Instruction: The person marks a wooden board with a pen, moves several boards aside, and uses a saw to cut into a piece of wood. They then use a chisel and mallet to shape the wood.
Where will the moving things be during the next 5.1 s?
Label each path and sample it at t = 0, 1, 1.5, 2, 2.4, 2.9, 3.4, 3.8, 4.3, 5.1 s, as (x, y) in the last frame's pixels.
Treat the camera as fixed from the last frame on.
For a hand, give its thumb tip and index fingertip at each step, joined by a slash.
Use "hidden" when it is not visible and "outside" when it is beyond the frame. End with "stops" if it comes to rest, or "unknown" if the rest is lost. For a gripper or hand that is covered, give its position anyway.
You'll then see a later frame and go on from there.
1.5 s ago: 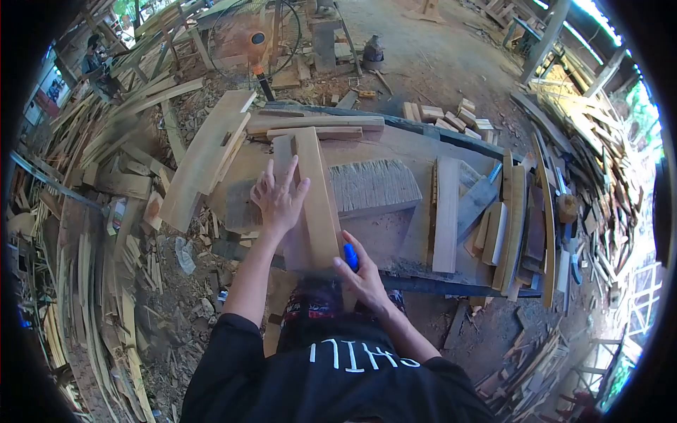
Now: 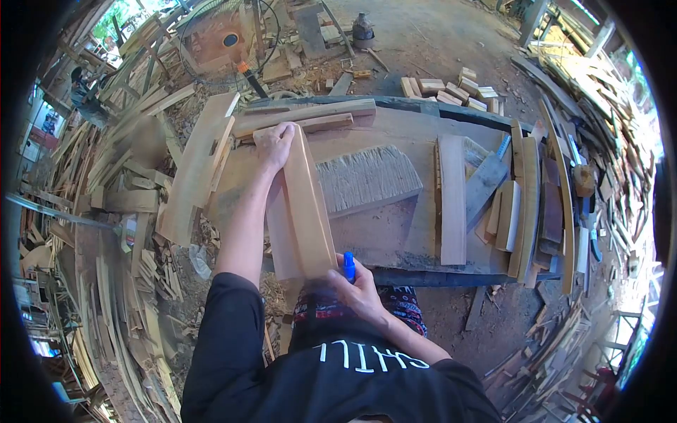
blue marker pen: (349, 269) (353, 269) (357, 270) (358, 273) (383, 273) (391, 275) (391, 275) (399, 265) (366, 167) (321, 140)
left hand: (292, 126)/(293, 125) (293, 127)/(291, 126) (285, 128)/(287, 126) (281, 136)/(275, 126) (295, 191)/(283, 170) (302, 194)/(288, 171) (301, 194)/(286, 172) (300, 195)/(285, 173) (302, 194)/(289, 169) (304, 193)/(291, 169)
right hand: (332, 272)/(329, 258) (332, 269)/(334, 254) (336, 272)/(337, 258) (341, 276)/(340, 261) (368, 273)/(364, 264) (377, 273)/(373, 265) (376, 272)/(374, 265) (385, 262)/(381, 256) (366, 153)/(354, 161) (311, 136)/(314, 135)

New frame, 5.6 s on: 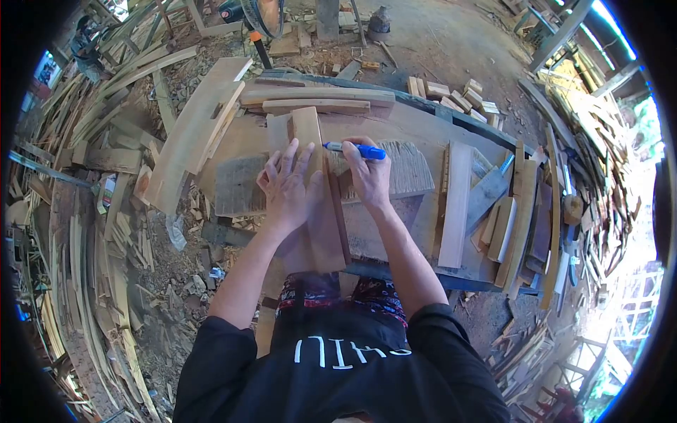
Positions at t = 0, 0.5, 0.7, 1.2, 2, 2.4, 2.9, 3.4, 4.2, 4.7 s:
blue marker pen: (355, 150) (356, 165) (362, 201) (368, 230) (362, 219) (363, 215) (363, 233) (393, 296) (391, 224) (419, 240)
narrow yellowish wooden plank: (319, 187) (318, 188) (319, 188) (320, 188) (321, 187) (320, 187) (319, 188) (321, 187) (387, 165) (393, 172)
left hand: (318, 175)/(310, 146) (318, 175)/(310, 146) (317, 175)/(309, 146) (314, 174)/(307, 146) (314, 175)/(306, 146) (314, 175)/(306, 145) (315, 175)/(307, 145) (315, 173)/(307, 145) (292, 174)/(287, 157) (291, 174)/(286, 158)
right hand: (347, 143)/(345, 141) (348, 161)/(347, 156) (353, 198)/(353, 191) (357, 226)/(358, 217) (348, 218)/(352, 204) (349, 216)/(352, 201) (352, 231)/(354, 217) (381, 290)/(380, 284) (377, 229)/(401, 205) (407, 236)/(423, 222)

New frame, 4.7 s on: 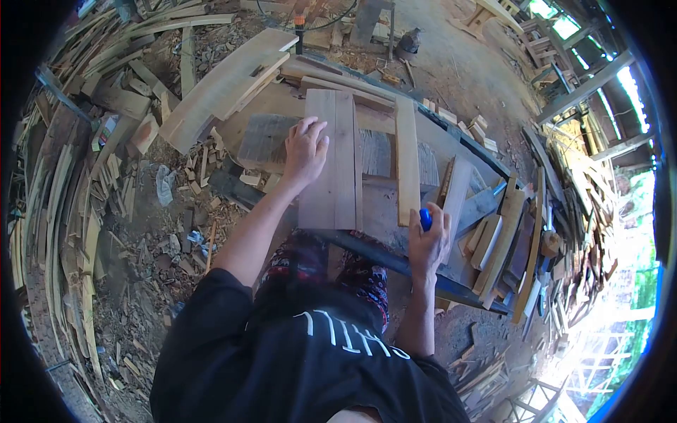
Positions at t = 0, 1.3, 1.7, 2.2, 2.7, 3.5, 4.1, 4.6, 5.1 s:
blue marker pen: (425, 220) (400, 268) (405, 282) (392, 268) (426, 270) (446, 252) (460, 258) (445, 258) (470, 302)
wide pinkish-brown wooden board: (330, 161) (330, 161) (355, 172) (356, 168) (360, 170) (359, 173) (335, 166) (335, 157) (466, 232)
left hand: (323, 139)/(323, 124) (334, 225)/(335, 226) (336, 230)/(336, 222) (331, 226)/(328, 227) (339, 237)/(336, 239) (371, 264)/(373, 259) (308, 190)/(301, 176) (320, 195)/(311, 179) (456, 253)/(455, 245)
right hand: (416, 214)/(431, 205) (395, 269)/(400, 261) (401, 283)/(407, 278) (392, 275)/(398, 265) (420, 272)/(426, 265) (434, 243)/(453, 245) (450, 250)/(444, 246) (438, 248)/(439, 246) (464, 289)/(460, 293)

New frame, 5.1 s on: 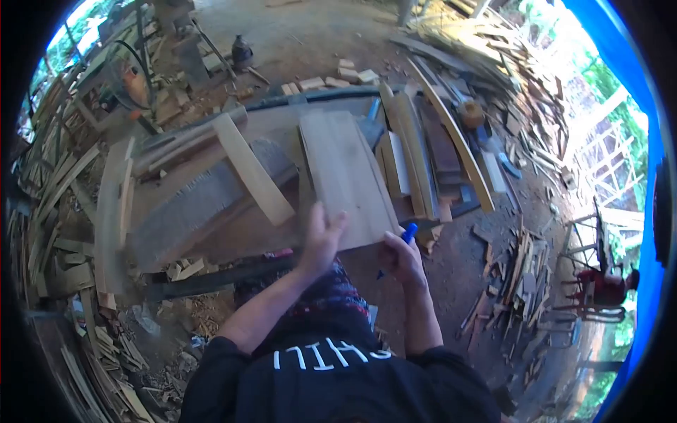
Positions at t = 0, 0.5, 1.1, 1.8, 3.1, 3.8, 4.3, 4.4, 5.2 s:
blue marker pen: (404, 239) (410, 210) (389, 244) (316, 213) (242, 250) (244, 265) (262, 258) (268, 256) (266, 250)
narrow yellowish wooden plank: (252, 169) (252, 169) (252, 169) (252, 169) (211, 201) (208, 205) (209, 207) (209, 209) (208, 203)
wide pinkish-brown wooden board: (348, 180) (372, 150) stops
narrow pale pinkish wooden board: (322, 163) (324, 161) (329, 170) (190, 208) hidden hidden hidden hidden hidden
left hand: (341, 211)/(339, 202) (333, 203)/(313, 182) (334, 193)/(329, 186) (204, 231)/(209, 230) (217, 184)/(197, 166) (213, 188)/(191, 170) (212, 190)/(191, 171) (213, 191)/(191, 172) (211, 188)/(190, 166)
right hand: (386, 233)/(386, 239) (399, 197)/(393, 204) (373, 240)/(372, 240) (299, 202)/(297, 212) (234, 271)/(247, 224) (237, 277)/(247, 234) (248, 271)/(250, 238) (251, 267)/(251, 239) (249, 256)/(245, 237)

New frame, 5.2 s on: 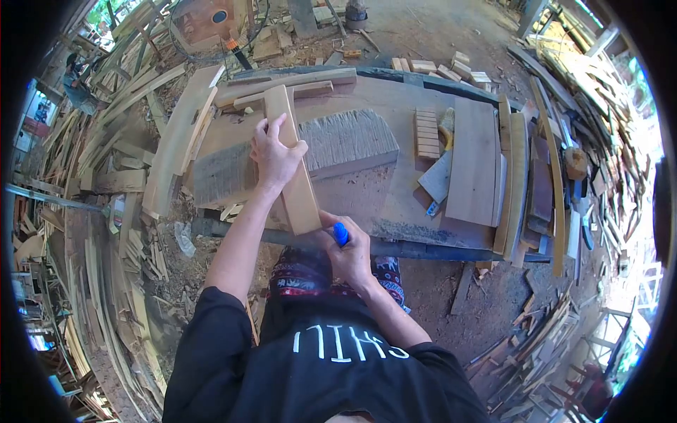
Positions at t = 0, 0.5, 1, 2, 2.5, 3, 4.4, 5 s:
blue marker pen: (341, 234) (339, 234) (341, 232) (339, 235) (348, 233) (370, 136) (315, 88) (339, 134)
narrow yellowish wooden plank: (292, 160) (290, 157) (291, 160) (290, 157) (290, 158) (289, 156) (283, 146) (284, 153)
left hand: (301, 145)/(282, 115) (301, 146)/(283, 116) (300, 145)/(284, 116) (291, 135)/(285, 115) stops
right hand: (320, 234)/(323, 213) (318, 234)/(321, 212) (320, 233)/(322, 212) (319, 234)/(320, 211) (328, 233)/(328, 212) (365, 119)/(352, 127) (305, 81)/(306, 84) (327, 126)/(326, 128)

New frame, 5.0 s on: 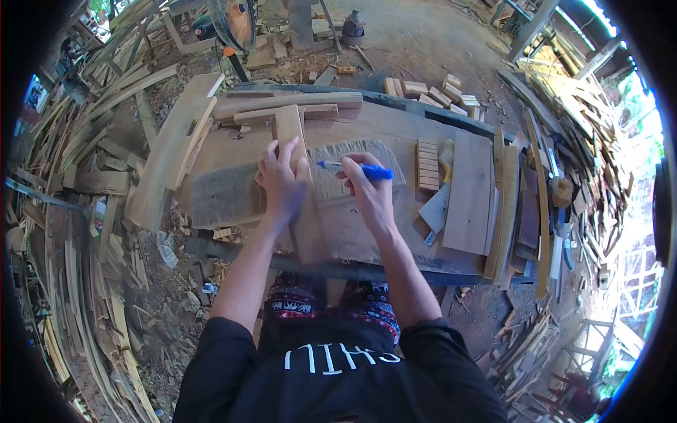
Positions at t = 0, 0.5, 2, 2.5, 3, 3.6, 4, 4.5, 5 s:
blue marker pen: (357, 169) (319, 206) (415, 254) (397, 262) (398, 269) (390, 270) (421, 285) (475, 277) (477, 271)
narrow yellowish wooden plank: (300, 185) (300, 177) (423, 193) stops
narrow pale pinkish wooden board: hidden hidden (297, 191) (305, 206) (296, 219) (243, 202) (285, 190) (314, 176) (326, 188)
left hand: (302, 164)/(294, 141) (280, 150)/(268, 134) (305, 236)/(302, 224) (302, 260)/(300, 245) (294, 274)/(295, 252) (197, 245)/(203, 236) (190, 188)/(199, 184) (261, 111)/(259, 110) (299, 135)/(285, 109)
right hand: (347, 161)/(342, 160) (295, 231)/(311, 203) (401, 251)/(410, 244) (383, 260)/(390, 253) (389, 266)/(392, 260) (377, 267)/(382, 260) (405, 277)/(419, 267) (470, 262)/(466, 265) (472, 253)/(473, 260)

